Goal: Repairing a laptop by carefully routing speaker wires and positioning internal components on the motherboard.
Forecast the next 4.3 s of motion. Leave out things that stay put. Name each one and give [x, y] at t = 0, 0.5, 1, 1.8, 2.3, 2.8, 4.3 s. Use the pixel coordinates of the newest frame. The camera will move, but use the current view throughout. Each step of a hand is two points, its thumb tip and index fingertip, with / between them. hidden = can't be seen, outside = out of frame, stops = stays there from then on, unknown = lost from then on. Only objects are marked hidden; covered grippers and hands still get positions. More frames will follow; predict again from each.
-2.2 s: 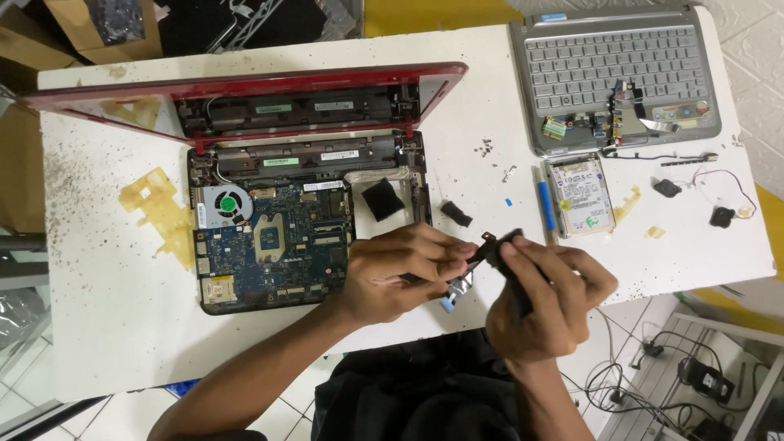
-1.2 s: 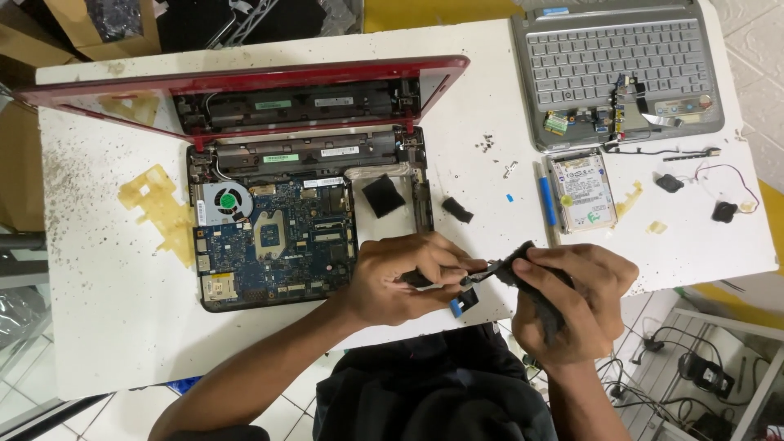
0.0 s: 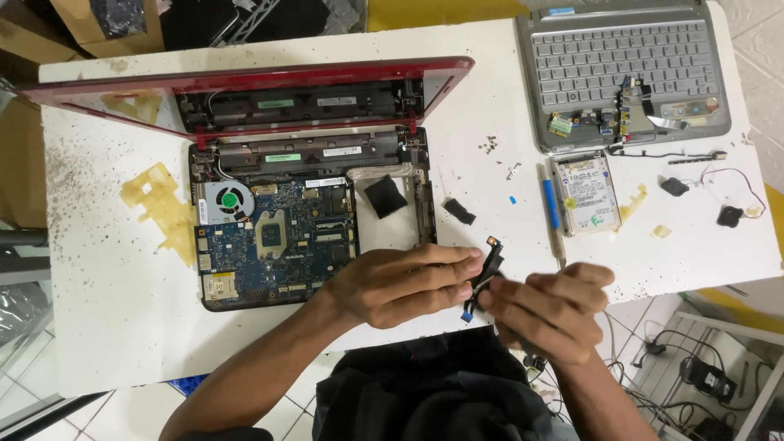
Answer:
small circuit board with blue-tipped ribbon cable: [485, 269] [481, 273] [476, 275] [483, 245] [454, 230] [458, 236] [463, 235]
black cleaning cloth: [500, 294] [493, 273] [487, 255] [526, 269] [530, 256] [499, 269] [506, 268]
left hand: [469, 290]/[474, 288] [467, 296]/[464, 294] [464, 300]/[459, 302] [478, 291]/[487, 229] [451, 242]/[459, 210] [451, 252]/[452, 234] [458, 244]/[452, 238]
right hand: [505, 314]/[486, 305] [493, 306]/[473, 301] [522, 261]/[486, 263] [508, 246]/[501, 277] [523, 244]/[518, 237] [468, 256]/[484, 250] [473, 257]/[464, 272]

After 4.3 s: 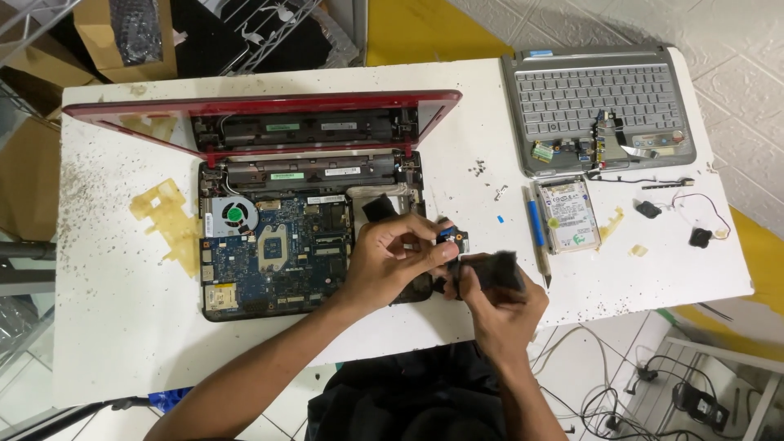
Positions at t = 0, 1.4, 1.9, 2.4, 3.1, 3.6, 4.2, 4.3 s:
small circuit board with blue-tipped ribbon cable: [454, 245] [470, 249] [476, 255] [482, 267] [487, 263] [547, 282] [631, 259] [663, 247]
black cleaning cloth: [492, 272] [522, 251] [544, 246] [555, 249] [552, 267] [565, 295] stops
left hand: [449, 252]/[445, 248] [467, 260]/[457, 259] [471, 268]/[461, 267] [478, 277]/[465, 275] [469, 269]/[464, 258] [509, 292]/[521, 301] [500, 284]/[524, 289] [498, 284]/[520, 288]
right hand: [464, 265]/[456, 280] [476, 246]/[470, 262] [484, 243]/[478, 264] [483, 241]/[478, 269] [514, 267]/[510, 247] [549, 280]/[536, 260] [634, 265]/[636, 260] [670, 252]/[674, 255]

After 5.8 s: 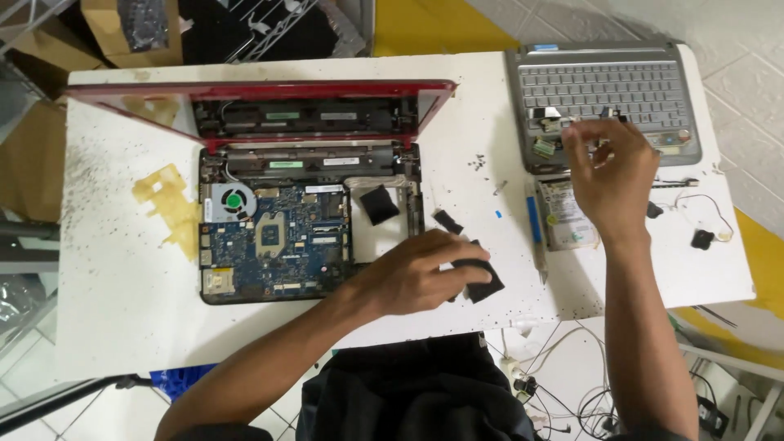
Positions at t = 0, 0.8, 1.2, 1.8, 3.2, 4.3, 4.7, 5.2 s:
black cleaning cloth: [480, 277] [459, 266] [436, 257] [483, 255] [621, 268] [491, 289] [448, 285] [333, 316]
small black fabric strip: [440, 280] [440, 280] [440, 280] [451, 273] [459, 273] stops
left hand: [465, 270]/[484, 276] [349, 179]/[366, 185] [375, 208]/[386, 208] [437, 281]/[435, 272] [436, 227]/[443, 222] [466, 277]/[473, 285] [427, 216]/[441, 209] [381, 186]/[393, 177]
right hand: [568, 128]/[569, 132] [479, 245]/[480, 237] [454, 252]/[461, 227] [502, 245]/[490, 241] [619, 263]/[618, 277] [508, 289]/[493, 256] [455, 279]/[454, 264] [365, 305]/[350, 305]

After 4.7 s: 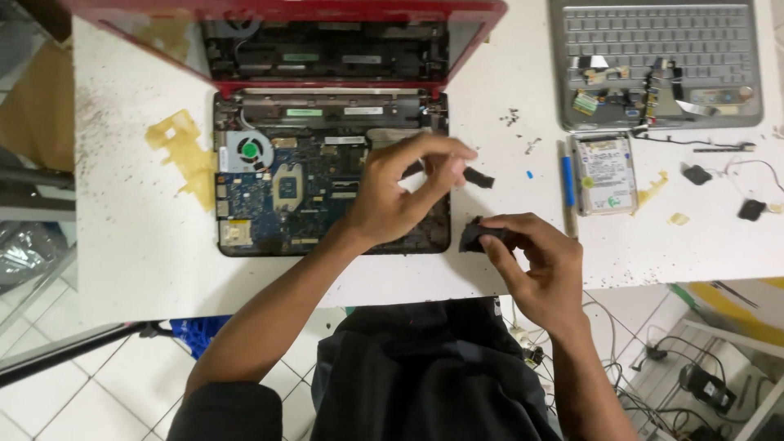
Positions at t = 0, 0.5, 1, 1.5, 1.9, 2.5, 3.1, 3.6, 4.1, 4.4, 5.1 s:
black cleaning cloth: [483, 238] [380, 258] [377, 250] [374, 242] [400, 251] [427, 241] [413, 245] [403, 244] [396, 229] [377, 240] [380, 245]
left hand: [460, 165]/[474, 158] [410, 129]/[424, 120] [411, 134]/[427, 121] [413, 135]/[426, 126] stops
right hand: [482, 238]/[482, 222] [386, 261]/[371, 259] [381, 262]/[362, 264] [377, 254]/[357, 255] [401, 258]/[392, 268] [418, 248]/[400, 247] [413, 251]/[399, 255] [405, 254]/[397, 258] [405, 237]/[384, 237] [390, 245]/[373, 244] [388, 249]/[369, 248]

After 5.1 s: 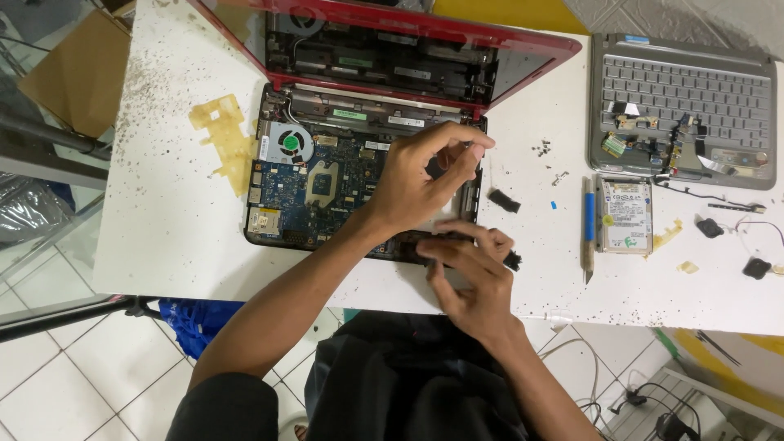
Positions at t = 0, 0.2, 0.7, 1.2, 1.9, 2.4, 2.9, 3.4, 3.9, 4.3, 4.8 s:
black cleaning cloth: [424, 250] [426, 264] [503, 237] [450, 250] [430, 253] [454, 245] [507, 228] [465, 243] [455, 243] [458, 254] [454, 250]
right hand: [431, 255]/[413, 251] [431, 279]/[414, 275] [495, 251]/[508, 241] [449, 253]/[435, 253] [433, 258]/[420, 256] [459, 253]/[455, 244] [515, 230]/[513, 225] [473, 251]/[461, 249] [464, 248]/[451, 246] [459, 265]/[450, 265] [453, 265]/[440, 268]

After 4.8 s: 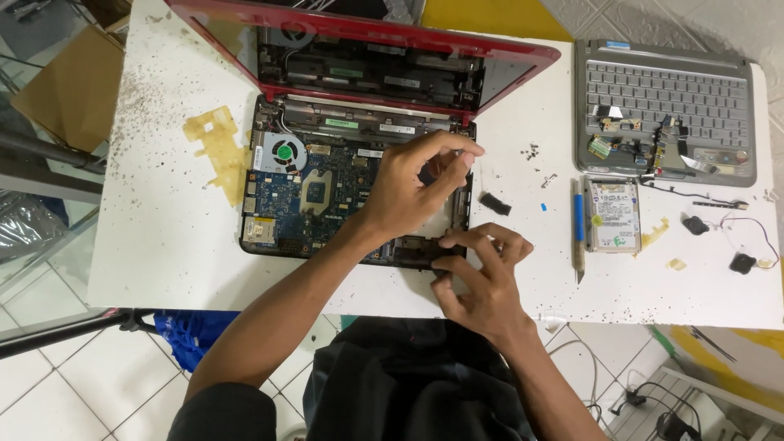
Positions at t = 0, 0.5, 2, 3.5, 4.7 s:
black cleaning cloth: [447, 254] [444, 240] [532, 247] [539, 281] [544, 273]
square black pad: [428, 174] [428, 174] [428, 174] [432, 187] [516, 232]
left hand: [470, 159]/[482, 152] [470, 159]/[483, 151] [448, 147]/[459, 142] [431, 186]/[417, 190] [503, 216]/[503, 212]
right hand: [446, 269]/[434, 272] [443, 253]/[431, 253] [539, 251]/[534, 244] [555, 269]/[546, 261] [564, 274]/[551, 266]

